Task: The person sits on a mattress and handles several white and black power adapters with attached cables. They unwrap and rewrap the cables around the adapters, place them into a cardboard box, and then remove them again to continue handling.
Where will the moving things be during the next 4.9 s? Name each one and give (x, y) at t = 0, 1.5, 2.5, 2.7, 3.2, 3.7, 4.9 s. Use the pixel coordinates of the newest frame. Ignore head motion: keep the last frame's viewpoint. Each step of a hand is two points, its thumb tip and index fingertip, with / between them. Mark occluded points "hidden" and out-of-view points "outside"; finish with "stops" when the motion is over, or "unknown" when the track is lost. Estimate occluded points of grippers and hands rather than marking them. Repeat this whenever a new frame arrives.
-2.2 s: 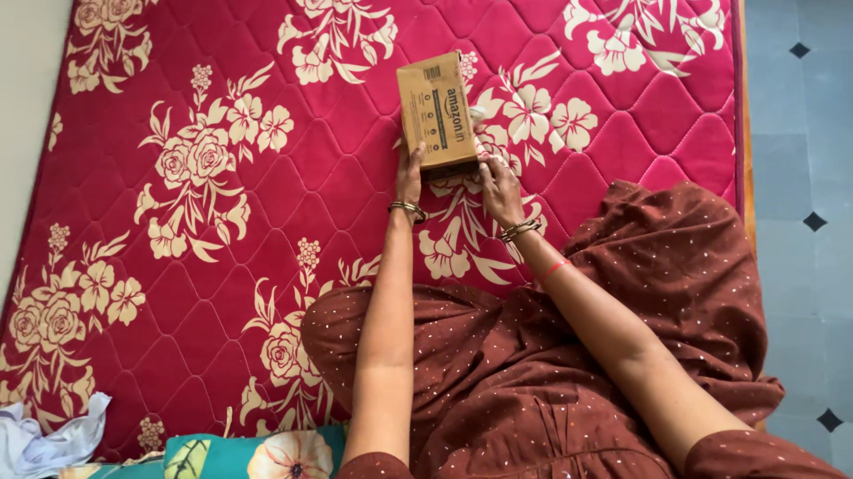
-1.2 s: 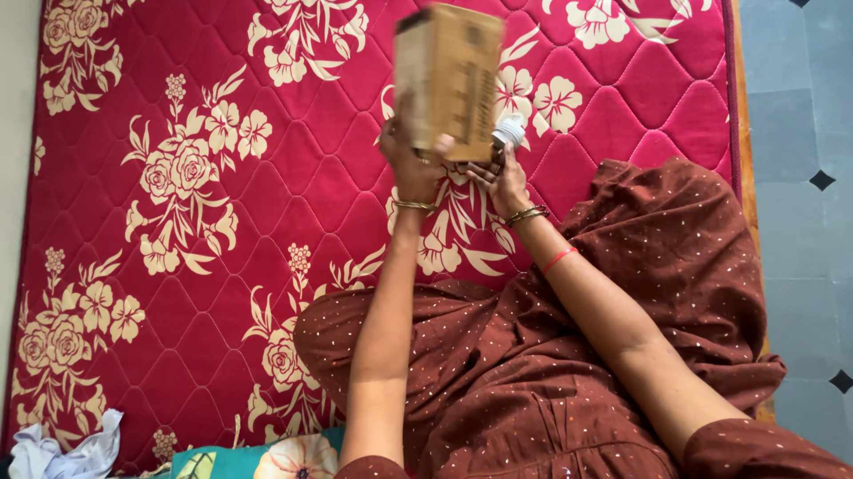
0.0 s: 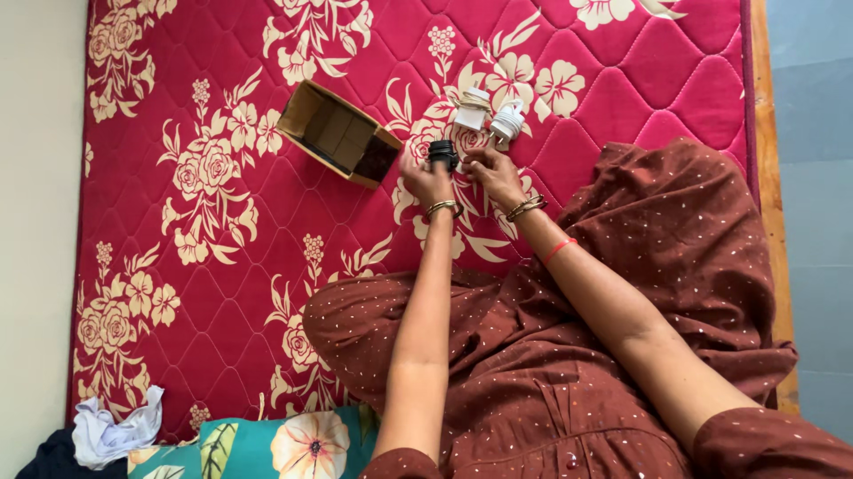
black power adapter with cable: (443, 156) (352, 157) (368, 149) (367, 150) (363, 140) (359, 147) (306, 147)
left hand: (432, 162)/(403, 150) (467, 163)/(438, 143) (476, 170)/(446, 142) (475, 168)/(446, 139) (477, 170)/(449, 126) (439, 150)/(443, 156) (427, 169)/(400, 148)
right hand: (473, 161)/(468, 153) (464, 166)/(463, 147) (473, 162)/(470, 154) (472, 160)/(469, 153) (457, 152)/(457, 137) (463, 173)/(462, 146) (481, 133)/(476, 146)

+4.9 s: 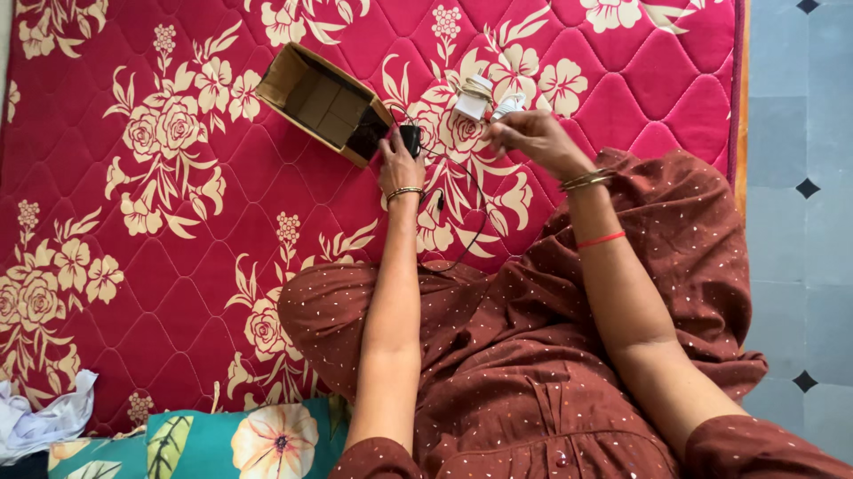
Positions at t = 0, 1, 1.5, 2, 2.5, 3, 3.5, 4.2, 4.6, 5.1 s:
black power adapter with cable: (409, 140) (434, 135) (449, 112) (434, 108) (457, 124) (470, 145) (453, 117) (455, 129) (483, 145) (448, 114)
left hand: (421, 155)/(393, 129) (434, 134)/(424, 110) (452, 114)/(446, 104) (445, 111)/(432, 104) (463, 135)/(447, 113) (472, 153)/(468, 128) (454, 122)/(447, 102) (457, 140)/(447, 114) (479, 153)/(477, 125) (445, 118)/(437, 105)
right hand: (498, 125)/(490, 138) (480, 116)/(477, 79) (469, 129)/(473, 131) (463, 141)/(458, 134) (484, 133)/(485, 126) (492, 117)/(494, 110) (474, 130)/(465, 129) (478, 129)/(482, 125) (503, 97)/(508, 96) (469, 128)/(467, 121)

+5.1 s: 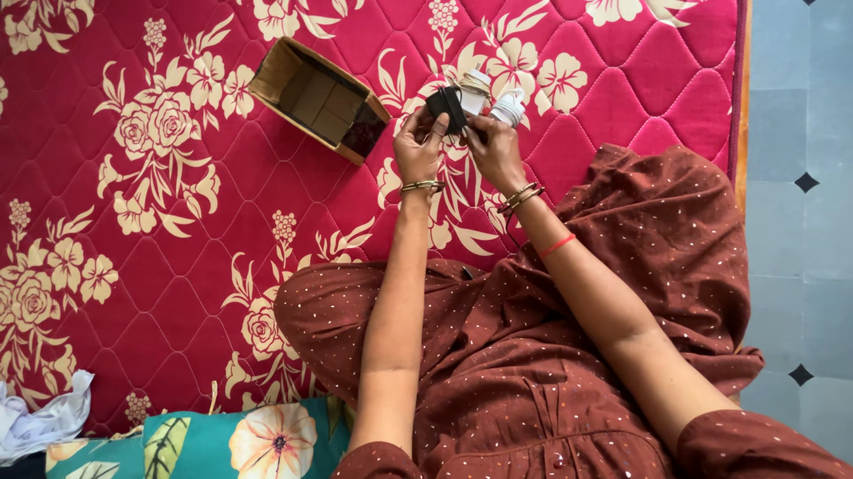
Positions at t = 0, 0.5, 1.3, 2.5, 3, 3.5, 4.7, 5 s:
black power adapter with cable: (446, 110) (432, 114) (463, 147) (441, 124) (478, 155) (431, 103) (461, 119) (458, 117)
left hand: (444, 115)/(435, 102) (440, 118)/(420, 107) (458, 150)/(460, 130) (441, 130)/(428, 118) (476, 162)/(479, 142) (424, 112)/(419, 102) (464, 127)/(446, 119) (468, 127)/(447, 123)
right hand: (468, 125)/(466, 118) (461, 138)/(459, 134) (494, 103)/(493, 98) (477, 133)/(474, 132) (516, 96)/(520, 91) (460, 137)/(458, 129) (482, 111)/(488, 102) (476, 116)/(480, 106)

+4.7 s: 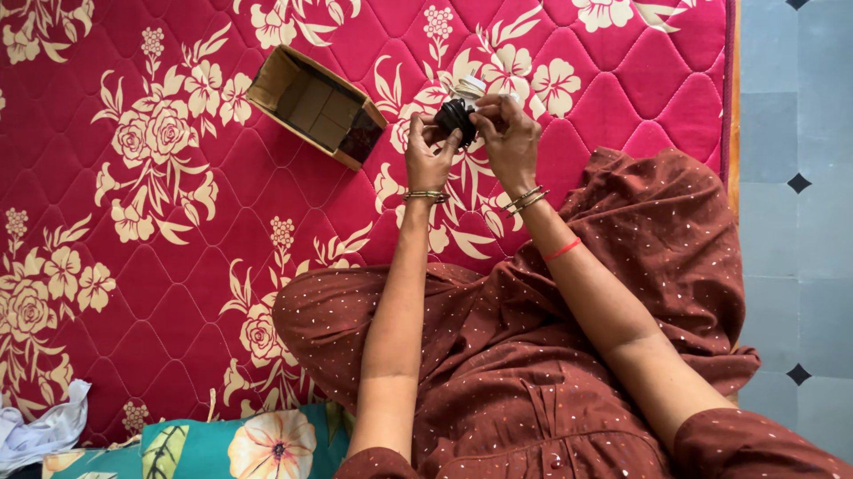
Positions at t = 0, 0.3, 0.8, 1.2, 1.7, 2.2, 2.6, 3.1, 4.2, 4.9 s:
black power adapter with cable: (456, 121) (453, 119) (454, 119) (457, 120) (459, 120) (463, 120) (455, 117) (449, 117) (453, 121) (415, 125)
left hand: (459, 129)/(441, 122) (463, 129)/(442, 125) (464, 133)/(443, 126) (468, 135)/(449, 121) (472, 133)/(448, 124) (472, 134)/(451, 125) (460, 130)/(442, 122) (451, 124)/(432, 118) (456, 130)/(439, 125) (406, 123)/(401, 122)
right hand: (476, 113)/(482, 104) (470, 118)/(474, 108) (465, 123)/(470, 108) (469, 124)/(474, 109) (469, 127)/(477, 113) (471, 127)/(480, 117) (464, 126)/(475, 115) (462, 136)/(464, 114) (466, 132)/(484, 99) (522, 113)/(520, 103)

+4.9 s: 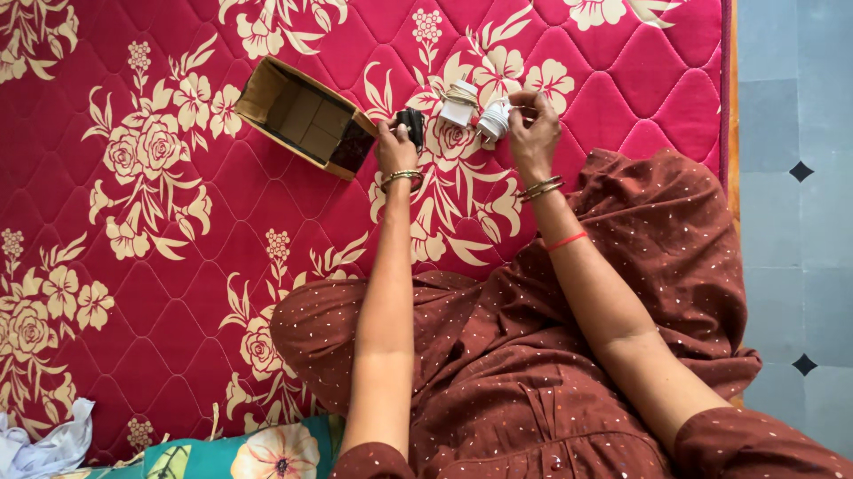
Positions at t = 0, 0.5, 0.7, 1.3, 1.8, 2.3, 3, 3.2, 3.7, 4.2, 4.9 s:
white power adapter with white cable: (494, 121) (486, 122) (489, 118) (468, 148) (471, 157) (475, 161) (485, 172) (486, 172) (482, 169) stops
left hand: (400, 126)/(396, 124) (428, 122)/(423, 99) (489, 124)/(473, 104) (483, 158)/(457, 134) (484, 164)/(460, 141) (486, 167)/(464, 148) (472, 164)/(477, 159) (474, 164)/(481, 155) (471, 162)/(475, 156) (467, 158)/(461, 164) (469, 163)/(463, 157)
right hand: (515, 110)/(513, 101) (514, 120)/(513, 109) (509, 122)/(513, 108) (485, 125)/(478, 124) (476, 139)/(474, 131) (481, 141)/(480, 134) (488, 151)/(486, 148) (488, 151)/(484, 150) (485, 151)/(482, 147) (473, 156)/(472, 154) (472, 156)/(475, 154)

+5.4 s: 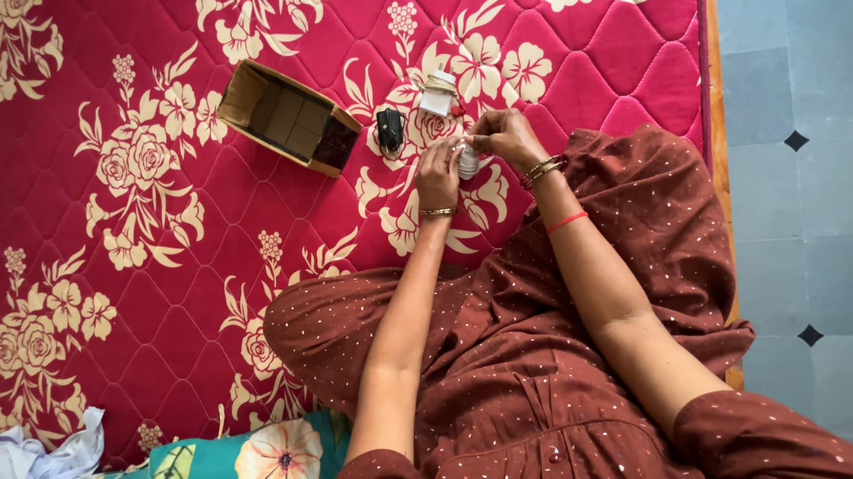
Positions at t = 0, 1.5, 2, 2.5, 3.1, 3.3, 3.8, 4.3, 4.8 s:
white power adapter with white cable: (467, 161) (475, 179) (468, 180) (470, 168) (427, 113) (427, 109) (406, 93) (445, 100) (435, 102)
left hand: (459, 151)/(454, 137) (365, 88)/(365, 81) (448, 129)/(453, 122) (486, 167)/(464, 148) (428, 97)/(433, 96) (436, 102)/(425, 82) (415, 79)/(384, 79) (453, 110)/(437, 78) (433, 83)/(413, 91)
right hand: (469, 137)/(472, 136) (453, 154)/(452, 152) (451, 31)/(423, 81) outside (550, 28)/(557, 1) (482, 59)/(482, 16) (438, 129)/(428, 83) (473, 80)/(444, 74) (478, 77)/(461, 68)

